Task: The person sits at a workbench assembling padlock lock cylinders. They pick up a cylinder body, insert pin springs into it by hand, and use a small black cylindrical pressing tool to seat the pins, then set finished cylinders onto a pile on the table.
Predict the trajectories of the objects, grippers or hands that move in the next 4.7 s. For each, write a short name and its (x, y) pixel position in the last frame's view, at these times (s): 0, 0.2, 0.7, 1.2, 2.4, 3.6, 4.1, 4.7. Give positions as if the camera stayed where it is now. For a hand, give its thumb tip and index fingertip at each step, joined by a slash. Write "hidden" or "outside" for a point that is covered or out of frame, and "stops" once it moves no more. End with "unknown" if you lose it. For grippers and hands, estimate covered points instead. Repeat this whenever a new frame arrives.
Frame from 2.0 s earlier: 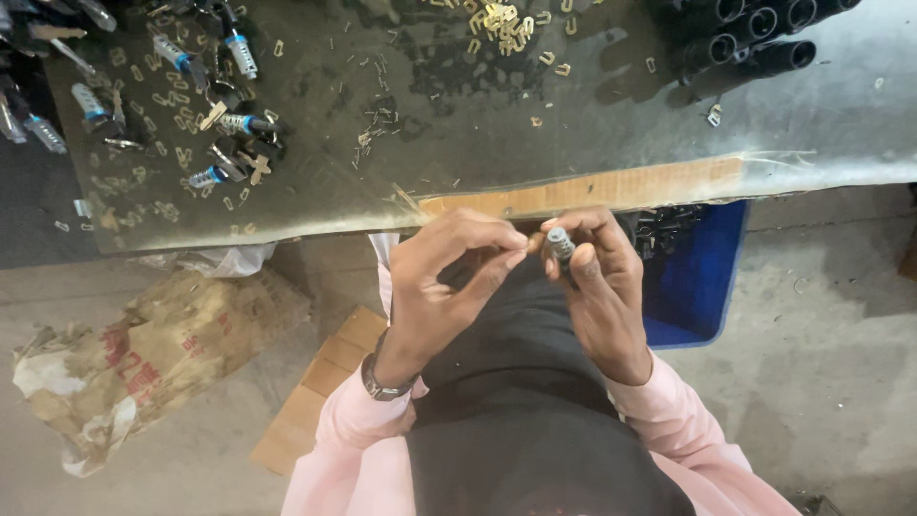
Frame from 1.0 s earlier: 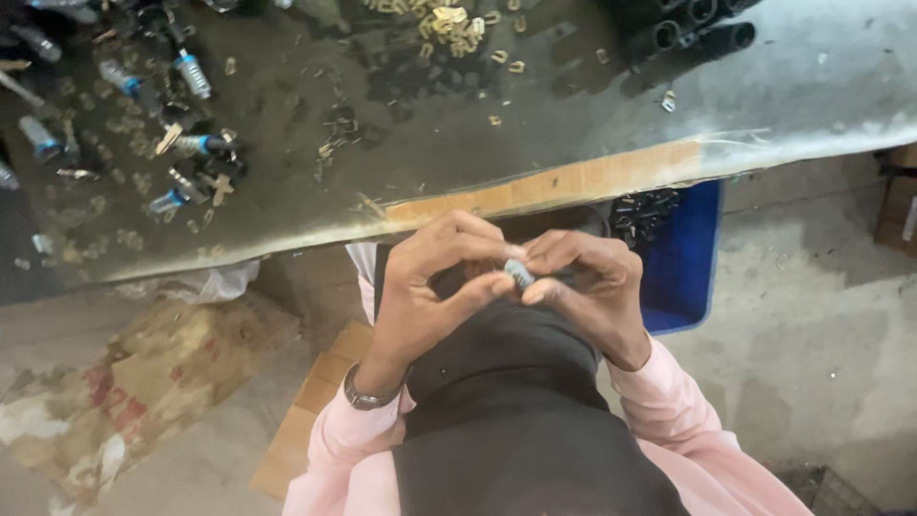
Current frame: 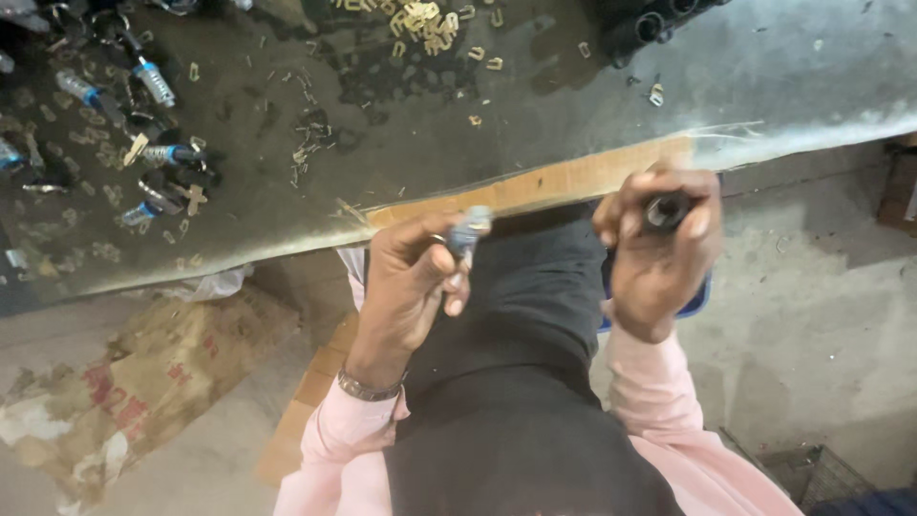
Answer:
silver lock cylinder with keys: (467, 232) (503, 253) (523, 268) (541, 281) hidden hidden hidden hidden
black tubular lock housing: (665, 211) (589, 241) (571, 263) (557, 280) hidden hidden hidden hidden
silver lock cylinder with keys: hidden hidden hidden hidden hidden (542, 251) (560, 227) (531, 229)
left hand: (445, 251)/(472, 220) (481, 260)/(493, 255) (499, 283)/(507, 266) (528, 287)/(525, 273) (43, 238)/(7, 218) (479, 110)/(425, 10) (463, 172)/(421, 89) (425, 245)/(417, 241)
right hand: (699, 218)/(656, 187) (632, 227)/(599, 219) (557, 224)/(554, 246) (559, 237)/(562, 269) (447, 245)/(455, 238) (515, 273)/(509, 253) (551, 240)/(539, 232) (521, 241)/(518, 217)

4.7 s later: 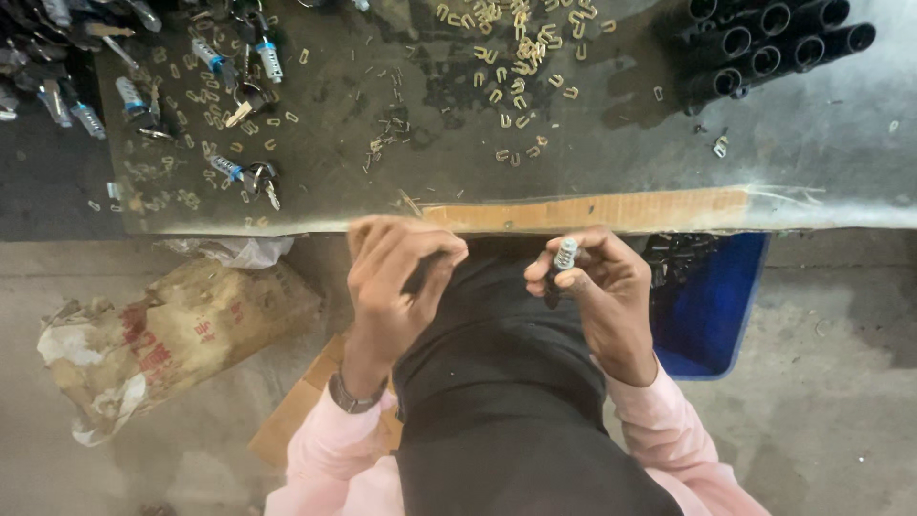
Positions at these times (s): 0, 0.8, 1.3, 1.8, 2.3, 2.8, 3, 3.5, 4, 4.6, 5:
silver lock cylinder with keys: (565, 257) (539, 263) (532, 266) (508, 291) (492, 249) (536, 286) (550, 285) (597, 314) hidden hidden hidden
black tubular lock housing: (711, 86) (711, 86) (711, 86) (711, 86) (716, 133) (602, 288) (585, 288) (637, 321) hidden hidden hidden
silver lock cylinder with keys: hidden hidden hidden hidden hidden hidden hidden hidden hidden (366, 142) (567, 291)
left hand: (464, 251)/(458, 245) (510, 267)/(505, 247) (513, 269)/(509, 254) (514, 308)/(507, 283) (473, 269)/(503, 239) (517, 284)/(526, 280) (524, 295)/(519, 285) (496, 306)/(496, 263) unknown
right hand: (554, 265)/(554, 243) (543, 284)/(547, 262) (527, 288)/(543, 272) (704, 179)/(727, 193) (683, 143)/(730, 131) (653, 290)/(613, 269) (614, 277)/(591, 277) (687, 299)/(655, 305) (585, 280)/(598, 261) (509, 286)/(521, 249) (540, 289)/(540, 271)

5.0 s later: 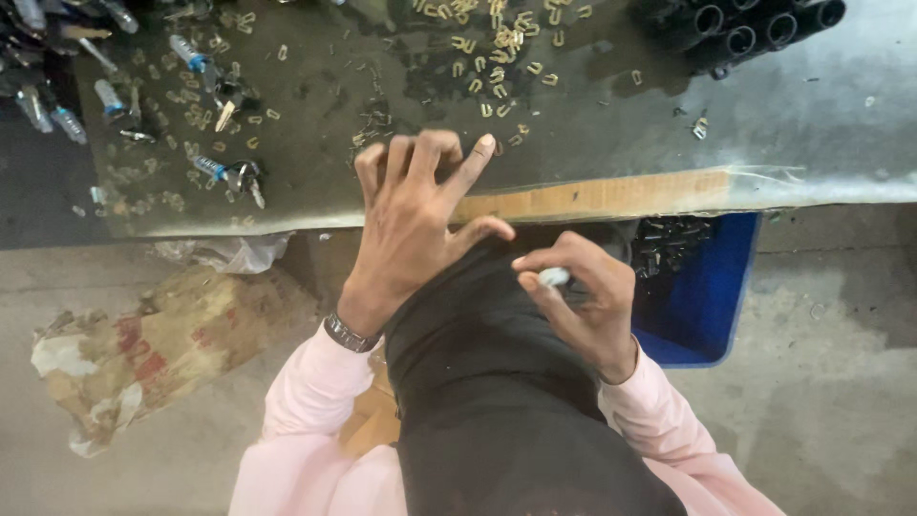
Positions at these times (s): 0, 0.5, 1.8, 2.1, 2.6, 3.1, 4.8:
silver lock cylinder with keys: (553, 277) (558, 253) (542, 248) (541, 263) (519, 267) (508, 231) hidden
black tubular lock housing: (821, 16) (821, 16) hidden hidden hidden (861, 117) hidden
left hand: (509, 224)/(483, 146) (474, 258)/(464, 248) (517, 250)/(512, 235) (527, 266)/(520, 242) (531, 278)/(524, 256) (488, 247)/(516, 208) unknown
right hand: (527, 276)/(526, 258) (562, 256)/(521, 253) (541, 268)/(551, 251) (539, 282)/(551, 263) (798, 78)/(855, 41) (867, 136)/(879, 89) (597, 263)/(604, 244)

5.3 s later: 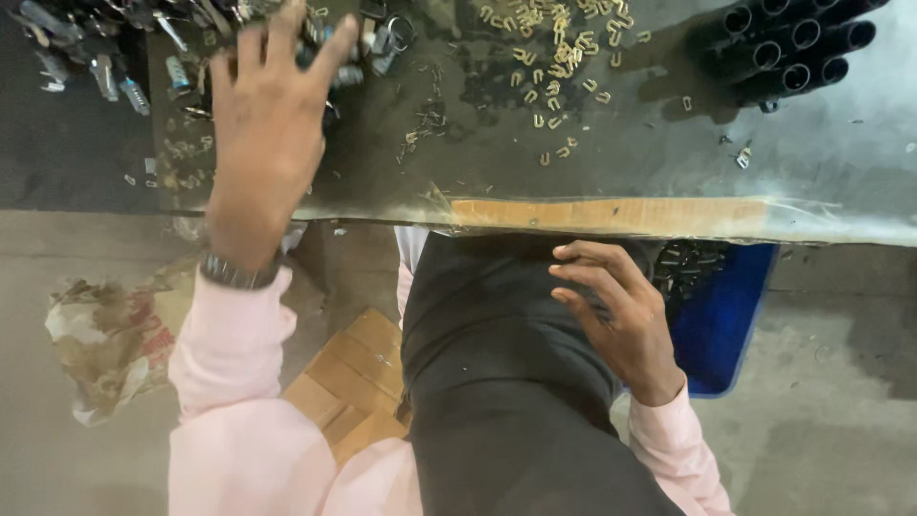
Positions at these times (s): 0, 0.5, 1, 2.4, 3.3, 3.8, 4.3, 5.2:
silver lock cylinder with keys: hidden hidden (616, 284) (566, 268) (523, 278) (532, 271) (558, 267) (599, 293)
black tubular lock housing: (827, 73) (827, 73) (827, 73) (827, 73) (827, 73) (869, 144) (656, 269) (619, 301)
right hand: (554, 293)/(556, 268) (509, 288)/(512, 256) (593, 270)/(564, 263) (560, 287)/(569, 269) (825, 100)/(859, 95) (843, 156)/(875, 130) (702, 270)/(663, 251) (637, 273)/(625, 299)

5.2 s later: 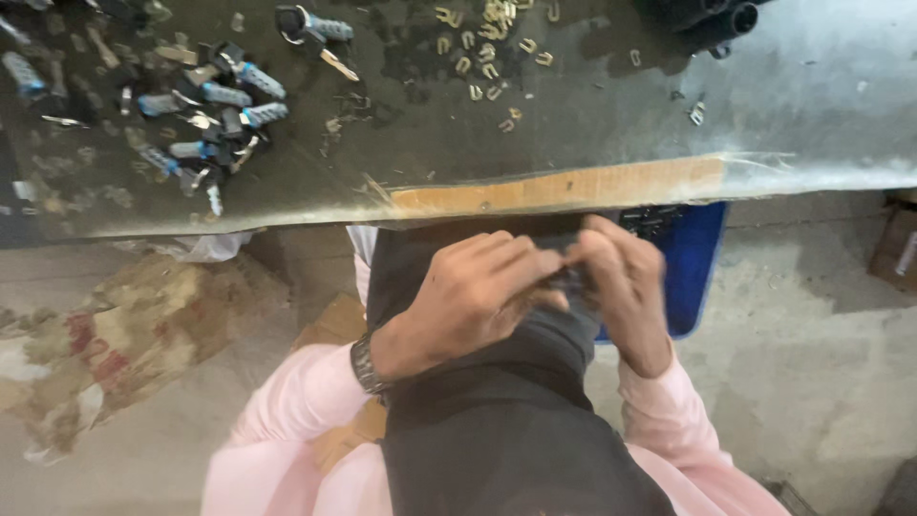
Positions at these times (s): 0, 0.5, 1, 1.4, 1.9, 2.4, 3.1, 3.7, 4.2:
silver lock cylinder with keys: (328, 29) (326, 24) (540, 238) (654, 269) (555, 229) (549, 232) (540, 235) (533, 236) (527, 277)
left hand: (540, 290)/(551, 261) (330, 51)/outside (523, 258)/(515, 213) (534, 231)/(504, 133) (478, 248)/(471, 237) (494, 251)/(491, 233) (501, 239)/(503, 219) (516, 242)/(513, 226) (526, 284)/(529, 252)
right hand: (598, 242)/(588, 269) (670, 249)/(677, 229) (539, 248)/(539, 209) (647, 282)/(655, 251) (564, 242)/(539, 226) (549, 254)/(551, 229) (546, 250)/(554, 234) (529, 256)/(549, 239) (541, 290)/(563, 266)

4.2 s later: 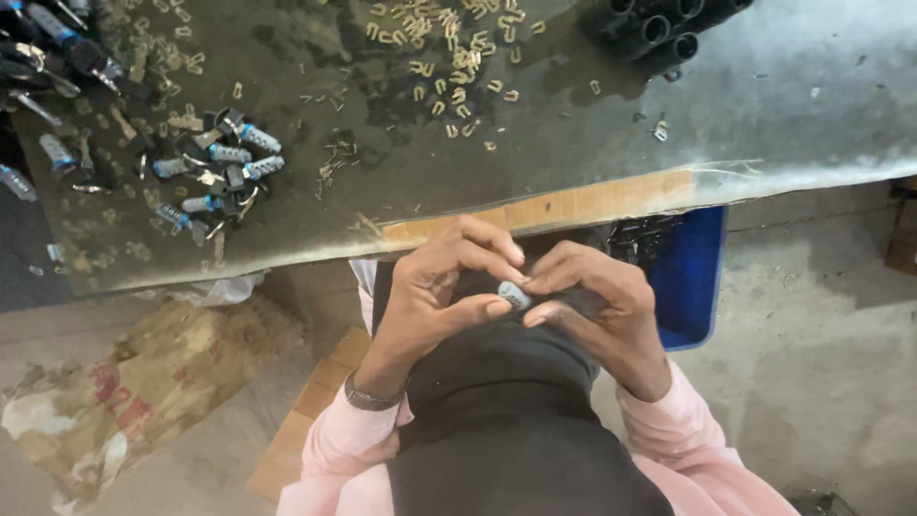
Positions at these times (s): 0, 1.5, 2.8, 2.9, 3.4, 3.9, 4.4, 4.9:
silver lock cylinder with keys: (513, 295) (508, 262) hidden hidden hidden hidden hidden hidden
black tubular lock housing: (671, 53) (556, 261) hidden hidden hidden hidden hidden hidden
silver lock cylinder with keys: (259, 138) (259, 138) (256, 139) (255, 136) (250, 115) (418, 189) (584, 261) (523, 253)
left hand: (511, 302)/(511, 272) (491, 268)/(494, 261) (241, 131)/(253, 124) (242, 130)/(256, 120) (250, 119)/(241, 103) (485, 194)/(455, 125) (443, 253)/(440, 245) (479, 262)/(476, 246)
right hand: (530, 306)/(548, 282) (583, 241)/(573, 240) (604, 260)/(609, 239) (554, 275)/(560, 249) (494, 274)/(493, 251) (556, 278)/(526, 304) (546, 272)/(571, 223) (519, 271)/(502, 237)

